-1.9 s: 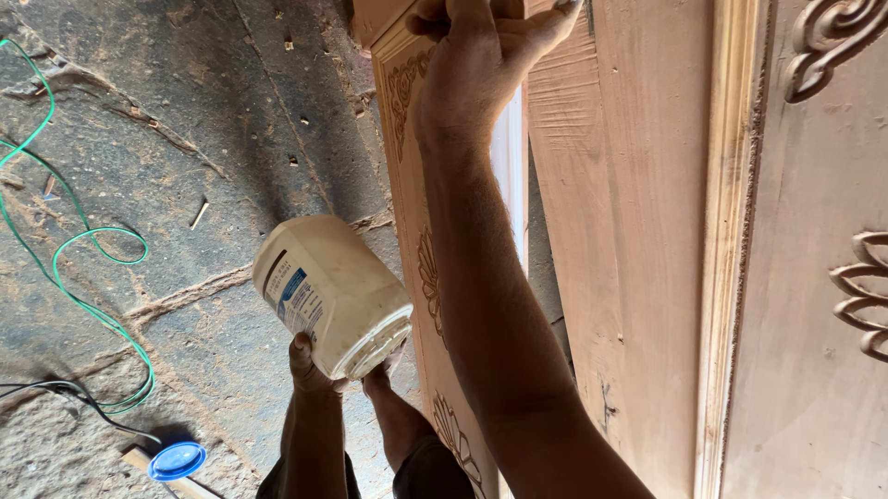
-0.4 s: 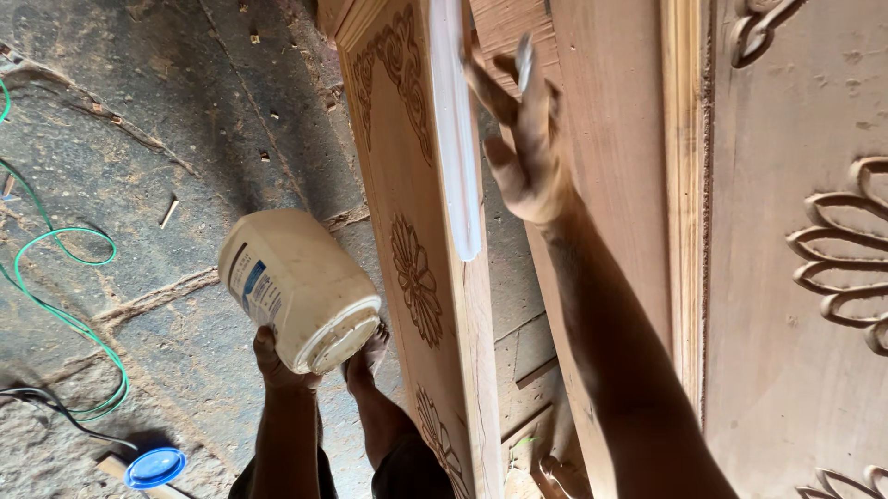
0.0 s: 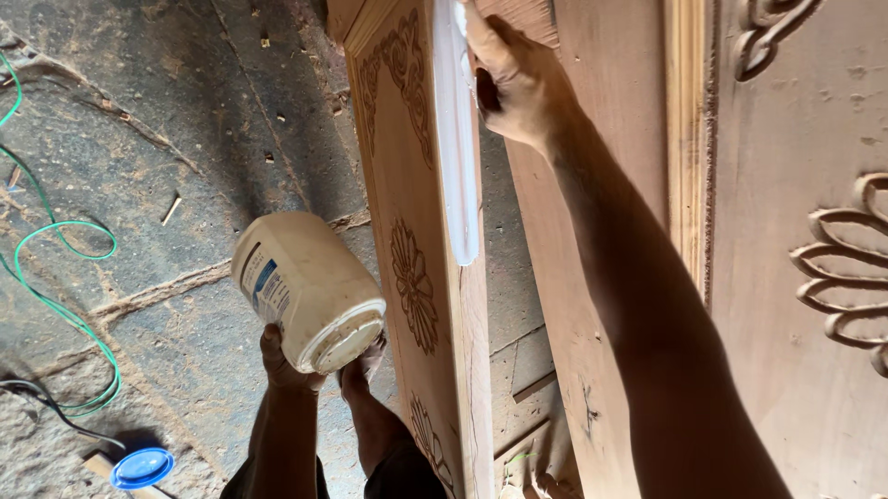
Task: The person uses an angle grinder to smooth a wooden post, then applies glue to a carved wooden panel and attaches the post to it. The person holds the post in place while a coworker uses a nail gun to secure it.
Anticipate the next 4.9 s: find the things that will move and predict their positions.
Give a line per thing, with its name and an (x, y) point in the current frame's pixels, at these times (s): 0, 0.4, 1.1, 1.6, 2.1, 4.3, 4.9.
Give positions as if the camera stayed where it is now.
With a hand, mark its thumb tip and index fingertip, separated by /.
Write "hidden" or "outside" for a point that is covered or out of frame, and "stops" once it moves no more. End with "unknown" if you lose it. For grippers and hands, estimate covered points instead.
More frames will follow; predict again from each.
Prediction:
left hand: (266, 314)/(313, 267) (268, 312)/(317, 269) (264, 305)/(315, 267) (261, 296)/(314, 258) (268, 295)/(322, 257) (277, 305)/(322, 269) (268, 315)/(319, 274)
right hand: (488, 64)/outside (535, 80)/(495, 56) (532, 5)/outside (511, 53)/outside (530, 101)/(470, 20) (519, 39)/(518, 33) (487, 154)/(474, 101)

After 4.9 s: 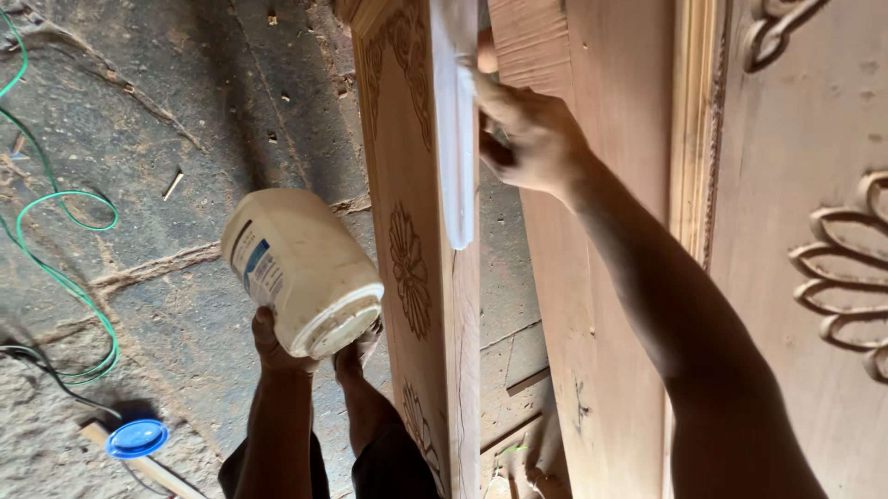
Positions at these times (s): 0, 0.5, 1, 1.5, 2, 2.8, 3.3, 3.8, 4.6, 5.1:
white plastic glue jar: (301, 272) (286, 280) (289, 330) (322, 343) (338, 372) (287, 390) (265, 415) (278, 422) (316, 415) (358, 449)
left hand: (258, 287)/(312, 250) (235, 326)/(292, 263) (258, 398)/(299, 318) (262, 406)/(306, 315) (283, 434)/(317, 354) (235, 458)/(267, 383) (218, 493)/(251, 405) outside/(263, 416) (278, 487)/(303, 404) outside/(346, 440)
right hand: (488, 137)/(477, 78) (429, 389)/(374, 336) (394, 425)/(373, 355) (518, 281)/(498, 224) (490, 293)/(479, 223) (535, 196)/(451, 172) (518, 319)/(450, 319) (508, 430)/(454, 427) outside/(467, 498) (410, 493)/(392, 477)

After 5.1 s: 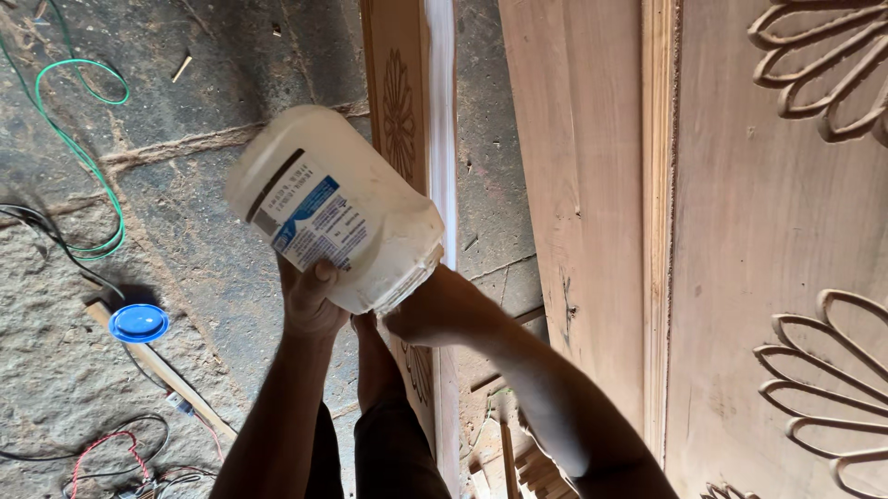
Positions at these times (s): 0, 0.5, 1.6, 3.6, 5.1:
white plastic glue jar: (334, 211) (362, 221) (373, 350) (323, 442) outside
left hand: (326, 267)/(325, 208) (321, 259)/(339, 208) (328, 395)/(358, 349) (304, 493)/(322, 445) outside
right hand: (388, 304)/(372, 294) (498, 296)/(467, 277) (452, 444)/(447, 394) (483, 367)/(446, 351) outside/(456, 476)

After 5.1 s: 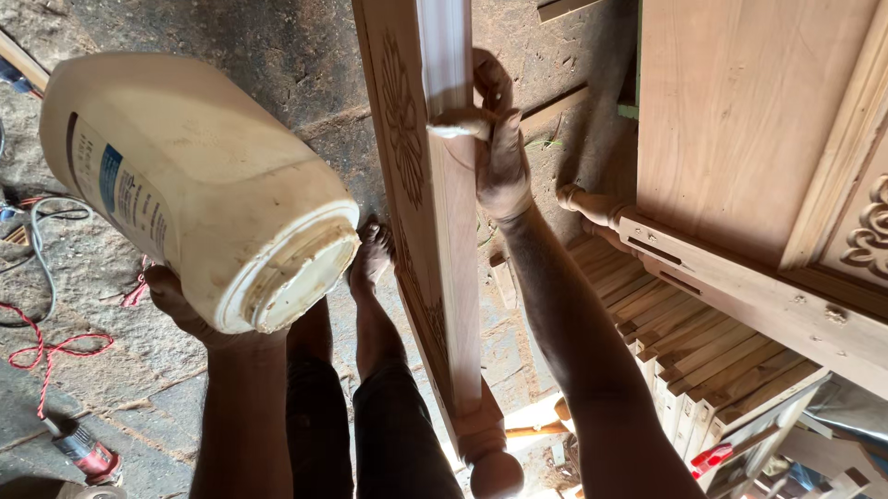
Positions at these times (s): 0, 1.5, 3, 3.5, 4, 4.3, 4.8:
white plastic glue jar: (201, 190) (312, 315) (314, 396) (307, 377) (306, 386) (307, 393) (298, 397)
left hand: (149, 279)/(193, 205) (297, 383)/(321, 313) (278, 445)/(291, 387) (280, 438)/(283, 378) (283, 450)/(287, 395) (282, 462)/(289, 393) (272, 467)/(283, 403)
right hand: (507, 114)/(467, 68) (434, 427)/(406, 350) (509, 277)/(505, 210) unknown

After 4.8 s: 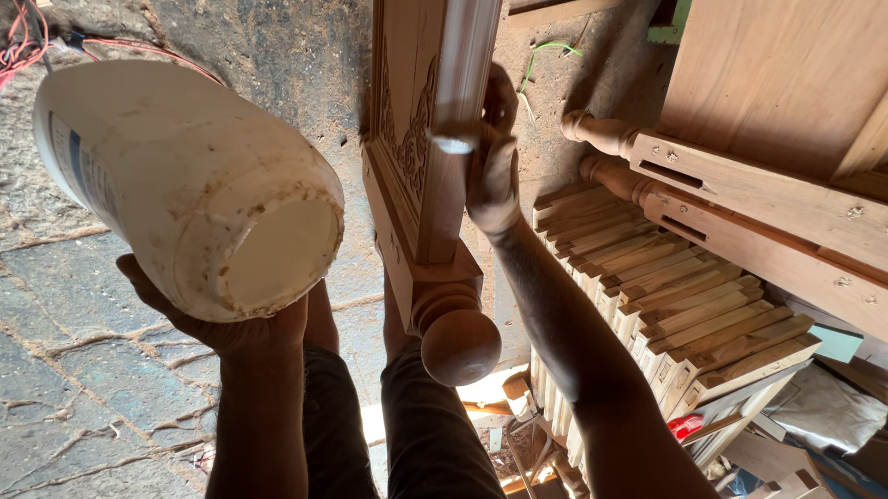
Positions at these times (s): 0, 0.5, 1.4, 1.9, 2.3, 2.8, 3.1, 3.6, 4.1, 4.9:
left hand: (122, 270)/(165, 192) (143, 271)/(169, 194) (138, 279)/(185, 199) (129, 296)/(160, 220) (130, 283)/(182, 207) (135, 292)/(176, 218) (145, 298)/(167, 232) (143, 302)/(166, 233) (205, 316)/(152, 291) (127, 279)/(180, 202)
right hand: (515, 147)/(439, 133) (502, 212)/(428, 220) (489, 242)/(423, 250) (477, 250)/(419, 254) (480, 263)/(436, 250) (504, 254)/(447, 254) (531, 244)/(464, 254) (484, 262)/(427, 254) (527, 239)/(462, 255) (452, 230)/(411, 227)

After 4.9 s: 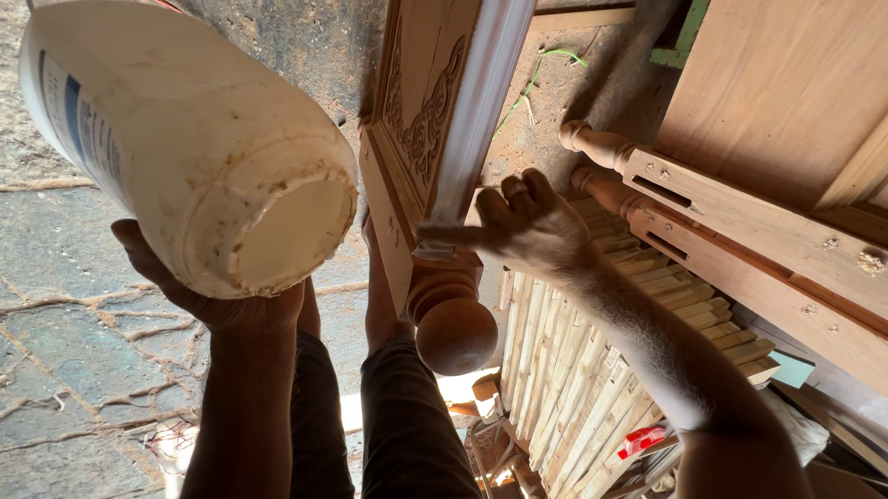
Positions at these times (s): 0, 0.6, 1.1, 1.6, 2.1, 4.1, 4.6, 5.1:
white plastic glue jar: (190, 147) (192, 151) (184, 118) outside outside outside outside outside
left hand: (109, 235)/(175, 160) (111, 236)/(162, 141) (77, 197)/(142, 85) (74, 50)/outside outside outside outside outside
right hand: (454, 223)/(415, 215) (549, 57)/(580, 50) outside outside outside unknown

